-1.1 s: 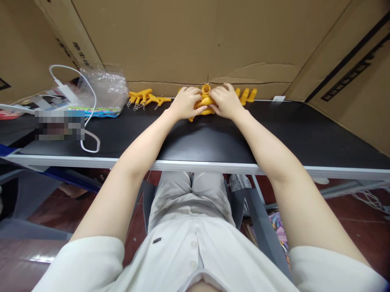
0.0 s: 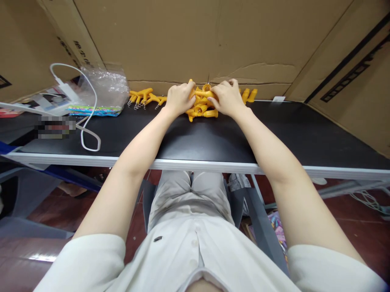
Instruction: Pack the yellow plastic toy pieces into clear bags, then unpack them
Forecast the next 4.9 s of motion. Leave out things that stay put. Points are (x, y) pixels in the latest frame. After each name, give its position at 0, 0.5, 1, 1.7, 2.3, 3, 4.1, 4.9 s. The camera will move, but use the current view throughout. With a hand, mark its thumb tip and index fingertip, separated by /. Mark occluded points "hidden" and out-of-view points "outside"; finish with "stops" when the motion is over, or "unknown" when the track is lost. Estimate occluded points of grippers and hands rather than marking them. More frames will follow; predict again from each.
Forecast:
yellow T-handle corkscrew: (191, 90) (193, 93) (193, 94) (193, 94) (173, 84) (148, 85) (149, 94) (147, 95)
yellow plastic corkscrew sleeve: (210, 95) (211, 95) (211, 95) (212, 94) (252, 91) (253, 98) stops
left hand: (192, 96)/(196, 88) (193, 97)/(198, 89) (194, 99)/(198, 90) (192, 98)/(196, 91) (174, 91)/(175, 85) (163, 91)/(160, 85) (163, 107)/(160, 100) (164, 101)/(162, 97)
right hand: (207, 96)/(206, 92) (207, 94)/(206, 89) (205, 96)/(206, 94) (210, 97)/(207, 92) (247, 89)/(249, 92) (249, 110)/(249, 107) (243, 108)/(245, 106) (218, 109)/(212, 101)

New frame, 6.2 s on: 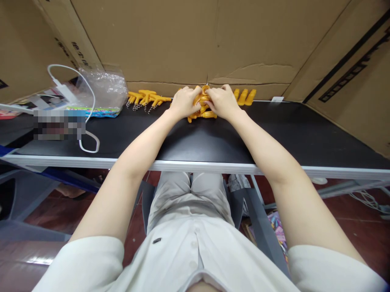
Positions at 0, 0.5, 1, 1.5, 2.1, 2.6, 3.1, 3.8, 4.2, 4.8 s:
yellow T-handle corkscrew: (197, 97) (194, 98) (193, 96) (191, 96) (176, 87) (150, 90) (147, 92) stops
yellow plastic corkscrew sleeve: (208, 97) (210, 98) (211, 95) (210, 96) (237, 86) (231, 101) (228, 102) hidden hidden (226, 104)
yellow T-handle corkscrew: (191, 117) (191, 117) (191, 117) (191, 117) (191, 117) (191, 117) (191, 117) (191, 117) (190, 112) (196, 92)
yellow plastic corkscrew sleeve: (210, 114) (210, 114) (210, 114) (210, 114) (210, 114) (210, 114) (210, 114) (209, 114) (208, 107) (214, 86)
left hand: (196, 105)/(201, 95) (193, 103)/(197, 93) (194, 100)/(197, 92) (193, 102)/(195, 94) (178, 94)/(180, 84) (171, 95)/(163, 89) (172, 104)/(161, 93) (171, 102)/(163, 102) (173, 97)/(166, 95) (201, 99)/(205, 83)
right hand: (206, 99)/(203, 96) (207, 99)/(206, 94) (207, 97)/(206, 93) (207, 99)/(204, 94) (227, 79)/(233, 87) (226, 102)/(232, 102) (226, 110)/(227, 109) (206, 120)/(209, 116) (199, 114)/(207, 112) (207, 68)/(211, 85)

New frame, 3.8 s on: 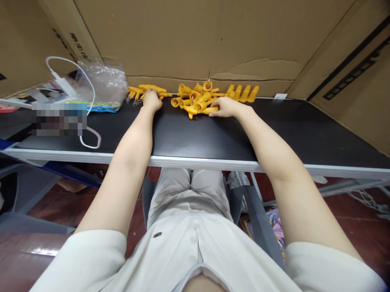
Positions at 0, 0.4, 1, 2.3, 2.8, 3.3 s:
yellow T-handle corkscrew: (192, 111) (192, 108) (198, 88) (192, 96) (193, 83) (197, 91)
yellow plastic corkscrew sleeve: (211, 110) (210, 104) (216, 81) (209, 91) (213, 87) (234, 73)
left hand: (172, 98)/(164, 98) (174, 93)/(167, 91) (203, 95)/(207, 79) (193, 104)/(193, 103) (194, 94)/(198, 84) (200, 98)/(199, 102)
right hand: (207, 117)/(210, 113) (201, 111)/(208, 108) (210, 63)/(213, 81) (205, 90)/(200, 92) (207, 90)/(205, 89) (231, 77)/(232, 68)

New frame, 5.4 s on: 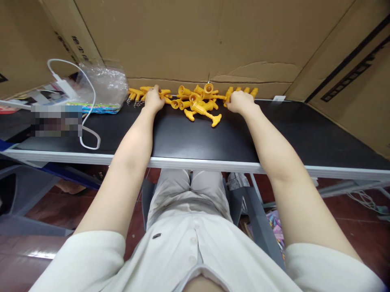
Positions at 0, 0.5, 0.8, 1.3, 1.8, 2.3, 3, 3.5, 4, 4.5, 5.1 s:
yellow T-handle corkscrew: (215, 120) (215, 120) (215, 122) (212, 120) (195, 98) (197, 90) (195, 93) (195, 91) (194, 92) (170, 79) (150, 90)
yellow plastic corkscrew sleeve: (199, 108) (199, 109) (200, 107) (208, 102) (209, 97) (209, 95) (211, 89) (213, 90) (212, 91) (225, 86) (248, 79)
left hand: (171, 96)/(165, 93) (166, 105)/(166, 100) (169, 103)/(165, 101) (173, 94)/(171, 89) (200, 104)/(203, 92) (198, 98)/(203, 90) (196, 97)/(199, 90) (194, 96)/(197, 88) (194, 97)/(198, 88) (178, 86)/(178, 80) (175, 88)/(165, 94)
right hand: (217, 103)/(222, 99) (202, 111)/(194, 108) (200, 116)/(194, 114) (208, 109)/(203, 106) (208, 92)/(208, 93) (210, 87)/(205, 90) (217, 84)/(207, 86) (211, 93)/(207, 88) (209, 96)/(206, 88) (216, 83)/(215, 85) (245, 81)/(247, 76)

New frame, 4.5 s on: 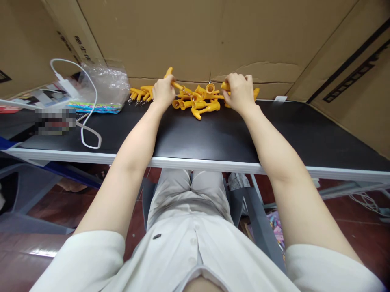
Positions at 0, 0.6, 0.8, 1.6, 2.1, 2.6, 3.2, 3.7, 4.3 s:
yellow T-handle corkscrew: (172, 79) (152, 90) stops
yellow plastic corkscrew sleeve: (227, 86) (250, 79) (261, 85) (248, 99) stops
yellow T-handle corkscrew: (197, 114) (197, 114) (197, 114) (197, 114) (197, 113) (196, 94) (192, 85) (194, 83) (199, 96)
yellow plastic corkscrew sleeve: (213, 107) (213, 107) (213, 107) (213, 107) (212, 107) (211, 93) (212, 87) (211, 89) (217, 89)
left hand: (179, 86)/(180, 80) (176, 88)/(166, 94) (171, 89)/(162, 93) (173, 102)/(159, 92) (176, 93)/(172, 81) (200, 102)/(206, 96) (192, 93)/(198, 83) (194, 94)/(200, 83) (205, 102)/(200, 100)
right hand: (217, 83)/(216, 85) (246, 82)/(249, 76) (256, 87)/(261, 83) (248, 101)/(253, 94) (214, 109)/(214, 105) (209, 97)/(207, 91) (209, 89)/(204, 87) (209, 93)/(204, 87) (220, 85)/(210, 85)

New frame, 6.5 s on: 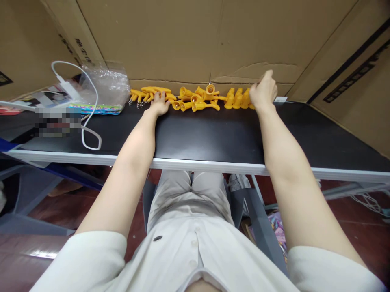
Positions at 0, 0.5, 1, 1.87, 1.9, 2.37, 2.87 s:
yellow T-handle corkscrew: (213, 105) (212, 105) (214, 105) (194, 84) (194, 84) (196, 87) (189, 82)
yellow plastic corkscrew sleeve: (197, 106) (198, 107) (220, 116) (210, 91) (210, 91) (216, 88) (237, 79)
left hand: (171, 104)/(165, 93) (172, 95)/(165, 93) (186, 96)/(183, 85) (192, 96)/(198, 86) (192, 95)/(197, 86) (196, 94)/(200, 85) (189, 89)/(190, 82)
right hand: (256, 87)/(261, 80) (200, 112)/(199, 101) (216, 114)/(214, 111) (208, 96)/(205, 91) (208, 96)/(205, 90) (214, 89)/(208, 84) (232, 82)/(233, 73)

